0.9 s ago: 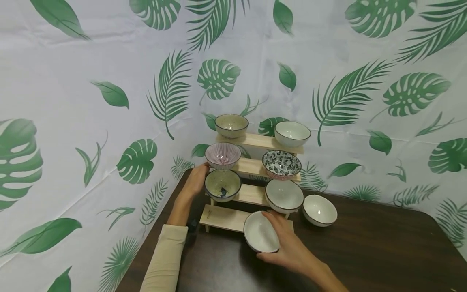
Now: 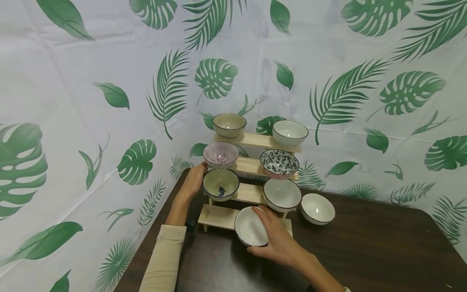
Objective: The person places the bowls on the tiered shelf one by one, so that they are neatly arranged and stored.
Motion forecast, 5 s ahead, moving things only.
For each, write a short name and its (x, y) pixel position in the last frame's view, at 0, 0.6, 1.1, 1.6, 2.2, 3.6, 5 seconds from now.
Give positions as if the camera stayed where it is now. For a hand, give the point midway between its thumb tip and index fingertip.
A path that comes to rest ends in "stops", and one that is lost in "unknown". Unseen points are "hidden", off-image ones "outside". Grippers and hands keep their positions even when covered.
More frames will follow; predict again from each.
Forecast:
white bowl with dark rim and blue-patterned outside: (252, 227) (247, 224) (245, 223) (240, 219) (233, 218) (226, 216) (220, 216)
right hand: (251, 227) (245, 223) (244, 222) (241, 218) (233, 217) (230, 213) (228, 213)

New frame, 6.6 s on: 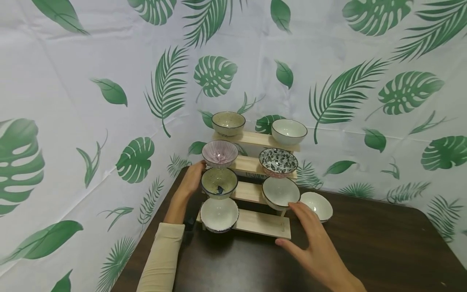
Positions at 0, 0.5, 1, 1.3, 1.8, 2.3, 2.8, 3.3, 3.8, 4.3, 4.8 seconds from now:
white bowl with thin brown rim: (316, 207) (316, 207) (316, 207) (316, 207) (316, 207) (313, 207) (314, 206) (315, 208) (318, 214) (319, 220) (318, 223)
right hand: (284, 220) (294, 222) (305, 215) (309, 210) (311, 206) (310, 202) (314, 203) (316, 205) (319, 211) (319, 216) (318, 221)

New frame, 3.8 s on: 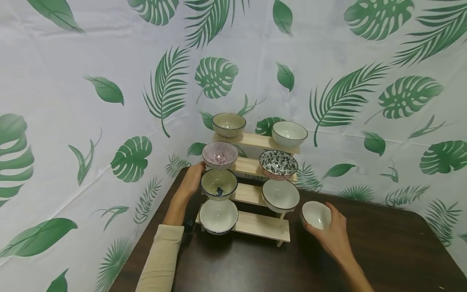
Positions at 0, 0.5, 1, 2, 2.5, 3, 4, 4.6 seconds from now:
white bowl with thin brown rim: (317, 217) (319, 222) (318, 226) (300, 232) (294, 231) (291, 231) (287, 231) (282, 230)
right hand: (319, 213) (318, 218) (318, 223) (299, 229) (294, 227) (290, 226) (286, 226) (285, 224)

